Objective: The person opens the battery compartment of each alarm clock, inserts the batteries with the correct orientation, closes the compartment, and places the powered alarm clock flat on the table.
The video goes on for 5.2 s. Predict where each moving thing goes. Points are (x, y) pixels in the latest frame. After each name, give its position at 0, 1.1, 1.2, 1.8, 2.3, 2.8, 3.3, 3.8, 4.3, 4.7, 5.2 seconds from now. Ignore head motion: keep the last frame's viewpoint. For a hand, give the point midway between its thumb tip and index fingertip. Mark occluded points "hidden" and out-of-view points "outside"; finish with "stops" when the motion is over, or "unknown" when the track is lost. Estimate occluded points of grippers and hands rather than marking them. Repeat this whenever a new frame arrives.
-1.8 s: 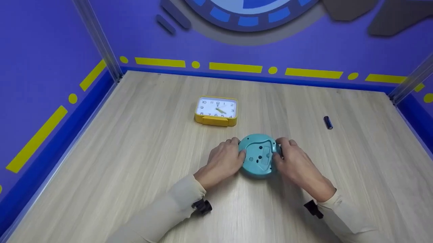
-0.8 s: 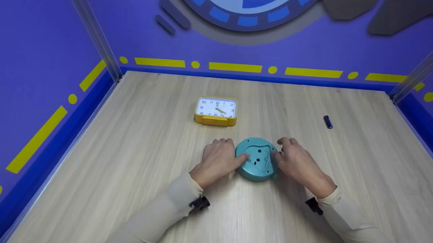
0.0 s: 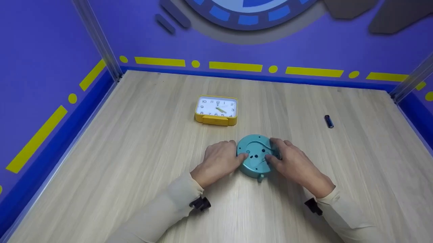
teal battery cover: (262, 159) (262, 159) (262, 159) (262, 159) (252, 161) (255, 159) (254, 159) (253, 159) (254, 157) (261, 154) (274, 149)
right hand: (272, 150) (276, 156) (271, 154) (259, 162) (258, 165) (260, 164) (260, 163) (260, 164) (261, 163) (266, 159) (277, 153)

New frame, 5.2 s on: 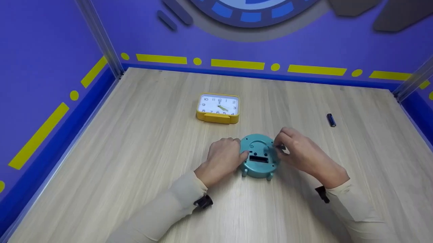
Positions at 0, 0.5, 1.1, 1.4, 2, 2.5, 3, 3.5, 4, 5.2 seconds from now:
teal battery cover: (277, 147) (285, 140) (286, 146) stops
right hand: (279, 151) (290, 146) (293, 150) (293, 151) (291, 149) (302, 135) (322, 124) (336, 120) (335, 120) (338, 131)

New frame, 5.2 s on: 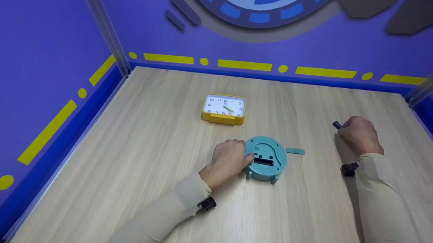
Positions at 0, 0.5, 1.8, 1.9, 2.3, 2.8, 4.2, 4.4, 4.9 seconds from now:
dark blue battery: (339, 126) (329, 127) (298, 132) (295, 134) (286, 139) (273, 149) (262, 158) stops
right hand: (346, 135) (337, 136) (304, 138) (302, 139) (291, 145) (280, 155) (267, 163) stops

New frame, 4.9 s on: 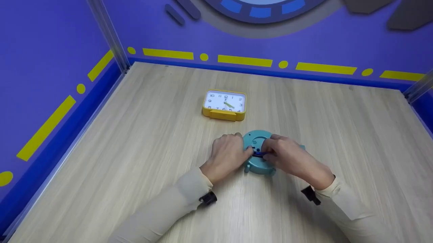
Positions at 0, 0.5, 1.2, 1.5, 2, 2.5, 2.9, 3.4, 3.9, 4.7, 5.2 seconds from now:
right hand: (266, 158) (265, 157) (268, 157) (275, 152) (279, 155) (279, 157) (280, 156) (280, 158) (280, 158) (279, 158) (294, 145)

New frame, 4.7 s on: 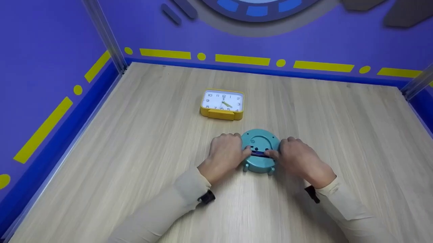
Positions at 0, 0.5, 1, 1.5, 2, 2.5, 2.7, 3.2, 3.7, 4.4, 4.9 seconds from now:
teal battery cover: hidden hidden (291, 145) (290, 144) (291, 143) (293, 141) (293, 142) (290, 144) (286, 141) (275, 144) (263, 151)
right hand: (277, 157) (292, 143) (298, 143) (297, 147) (299, 146) (295, 145) (295, 147) (295, 146) (293, 144) (280, 146) (266, 153)

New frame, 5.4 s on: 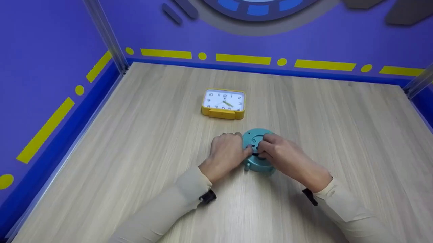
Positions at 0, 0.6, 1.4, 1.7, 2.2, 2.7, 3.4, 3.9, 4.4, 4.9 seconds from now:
right hand: (261, 157) (261, 157) (262, 157) (262, 157) (262, 157) (262, 156) (262, 157) (272, 145) (276, 149) (275, 150)

